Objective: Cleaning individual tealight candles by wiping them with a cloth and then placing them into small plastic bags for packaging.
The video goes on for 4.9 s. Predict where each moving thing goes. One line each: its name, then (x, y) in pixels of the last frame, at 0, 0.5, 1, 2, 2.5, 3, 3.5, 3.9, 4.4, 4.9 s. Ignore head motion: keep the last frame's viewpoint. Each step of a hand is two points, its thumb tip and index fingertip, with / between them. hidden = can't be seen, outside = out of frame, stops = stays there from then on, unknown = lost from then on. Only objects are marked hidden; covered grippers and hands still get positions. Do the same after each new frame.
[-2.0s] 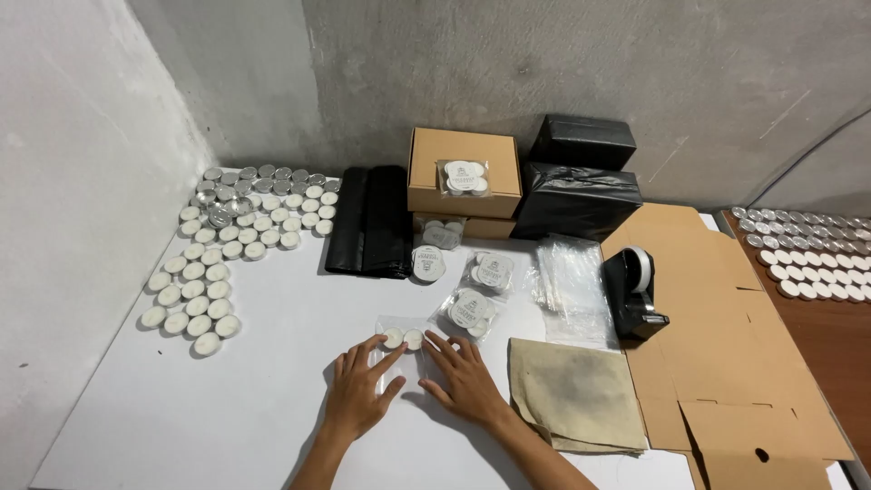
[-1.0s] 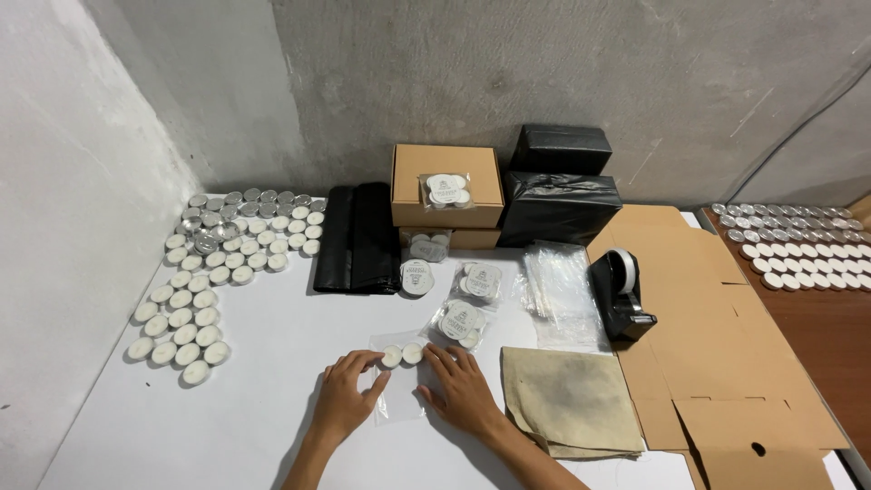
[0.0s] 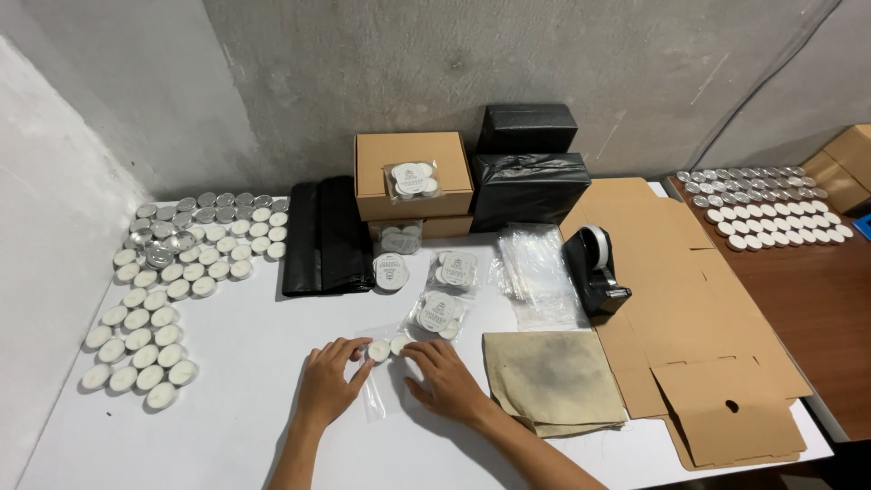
white tealight candle: hidden hidden hidden (235, 303) (343, 306) (527, 368) (532, 363) (555, 347) (558, 350) (574, 353)
left hand: (369, 362)/(371, 343) (373, 363)/(371, 344) (368, 351)/(365, 338) (246, 309)/(213, 294) (355, 317)/(342, 294) (534, 389)/(522, 341) (538, 411)/(508, 329) (539, 411)/(510, 332) (536, 416)/(510, 333) (532, 420)/(511, 336)
right hand: (404, 378)/(401, 351) (478, 330)/(489, 332) (504, 313)/(507, 303) (509, 304)/(532, 280) (551, 378)/(555, 342) (558, 367)/(553, 336) (529, 373)/(536, 353) (549, 353)/(562, 342) (551, 353)/(567, 349) (564, 356)/(583, 360)

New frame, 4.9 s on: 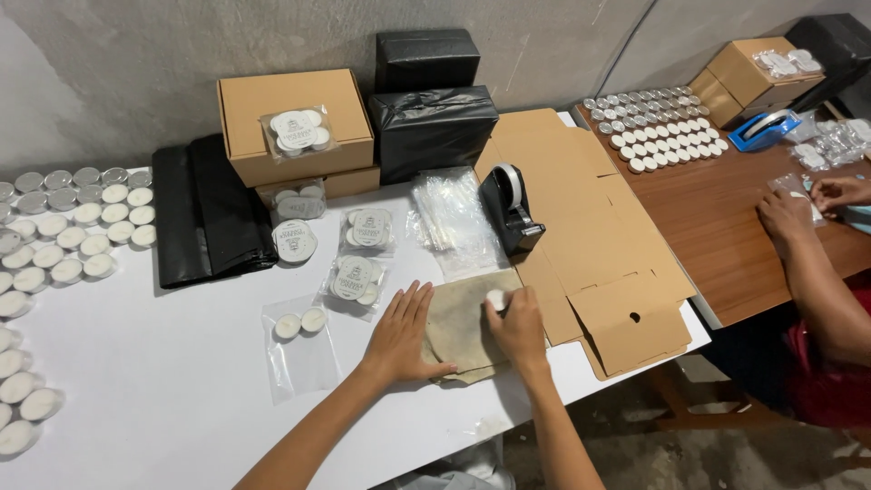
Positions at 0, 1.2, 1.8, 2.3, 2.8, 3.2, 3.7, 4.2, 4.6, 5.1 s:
white tealight candle: (497, 299) (486, 296) (482, 296) (482, 296) (490, 289) (489, 289) (473, 300) (472, 306) (487, 293) (469, 295)
right hand: (488, 303)/(506, 304) (476, 299)/(495, 296) (474, 298)/(492, 295) (472, 296)/(491, 296) (480, 291)/(499, 288) (478, 292)/(498, 289) (462, 306)/(478, 295) (462, 312)/(479, 303) (476, 297)/(496, 298) (460, 296)/(478, 298)

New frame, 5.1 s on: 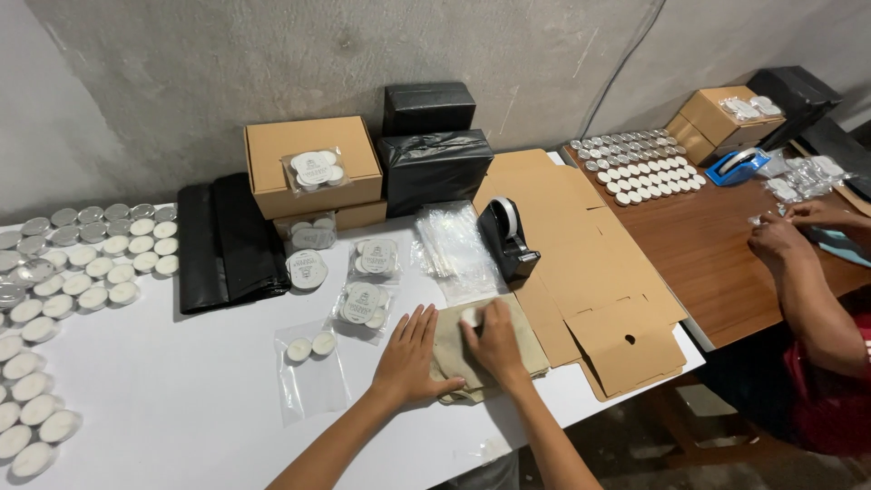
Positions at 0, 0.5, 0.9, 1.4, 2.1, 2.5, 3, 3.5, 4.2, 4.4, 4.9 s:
white tealight candle: (471, 318) (492, 308) (497, 307) (458, 320) (485, 308) (461, 319) (485, 312) (499, 307) (491, 309) (459, 326) (489, 310)
right hand: (462, 320)/(480, 322) (482, 312)/(497, 309) (487, 312)/(505, 310) (447, 327)/(465, 319) (475, 309)/(492, 308) (452, 320)/(471, 318) (474, 312)/(492, 315) (490, 308)/(508, 308) (480, 315)/(502, 313) (448, 330)/(468, 327) (480, 314)/(498, 314)

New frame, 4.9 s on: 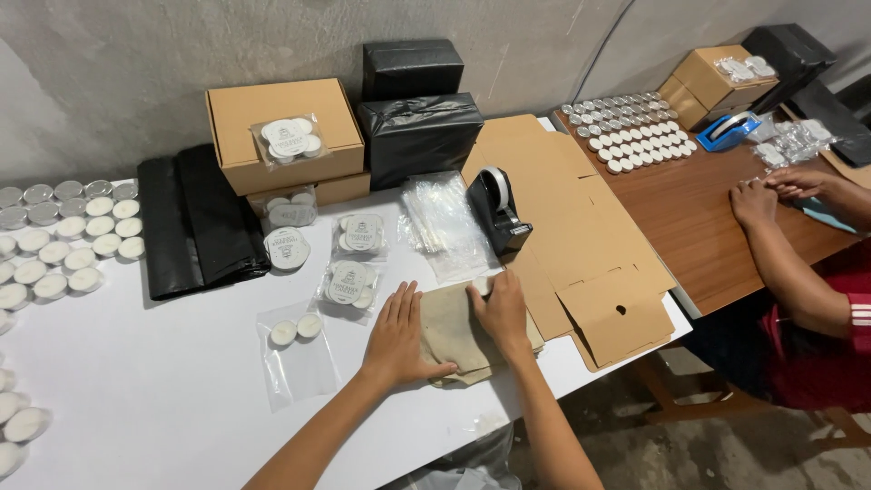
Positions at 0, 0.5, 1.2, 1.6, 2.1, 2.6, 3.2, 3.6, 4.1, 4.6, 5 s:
white tealight candle: (480, 286) (442, 313) (463, 329) (512, 332) (505, 298) (502, 280) (483, 285) (481, 283) (437, 303) (465, 283) (456, 285)
right hand: (472, 290)/(491, 290) (433, 323)/(454, 312) (452, 337)/(473, 330) (500, 338)/(523, 337) (497, 304)/(514, 297) (492, 284)/(509, 281) (474, 291)/(492, 287) (471, 285)/(487, 286) (427, 312)/(448, 306) (455, 285)/(472, 284) (448, 289)/(463, 285)

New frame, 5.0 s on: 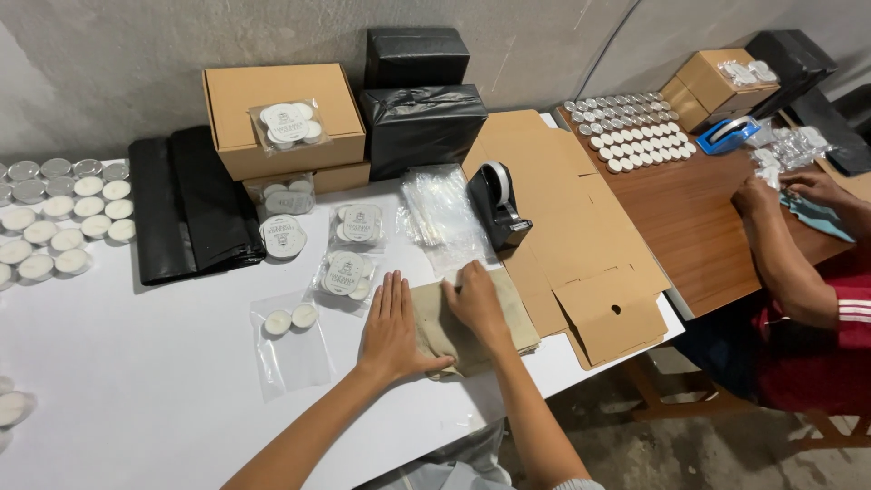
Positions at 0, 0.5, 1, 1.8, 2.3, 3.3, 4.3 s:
white tealight candle: (453, 279) (444, 300) (494, 275) (470, 283) (436, 313) (478, 285) (446, 322)
right hand: (445, 283)/(461, 280) (436, 308)/(453, 303) (486, 276)/(501, 277) (460, 287)/(476, 284) (435, 327)/(436, 310) (471, 291)/(485, 287) (440, 332)/(454, 319)

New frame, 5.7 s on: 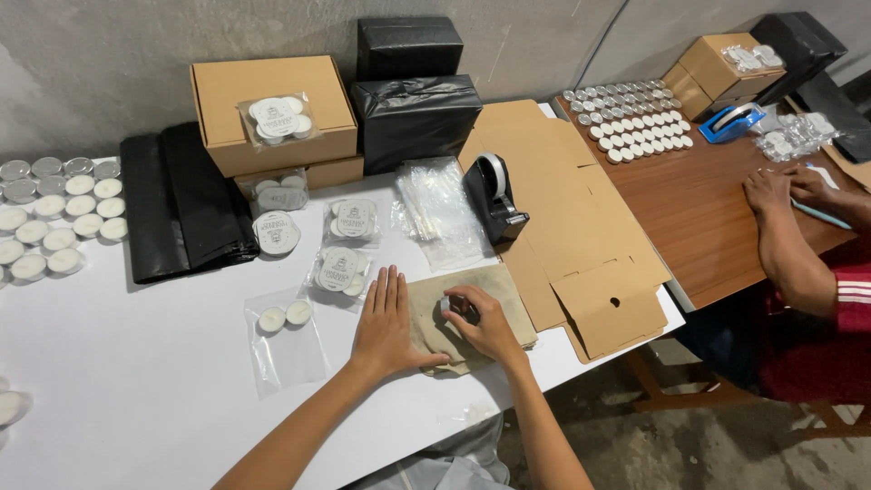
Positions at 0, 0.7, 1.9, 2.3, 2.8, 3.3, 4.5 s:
white tealight candle: (450, 305) (456, 311) (463, 292) (482, 282) (491, 285) (443, 299) (444, 289)
right hand: (443, 312)/(444, 294) (443, 313)/(445, 304) (455, 297)/(464, 284) (476, 288)/(491, 280) (480, 287)/(498, 284) (434, 306)/(449, 297) (433, 296)/(448, 291)

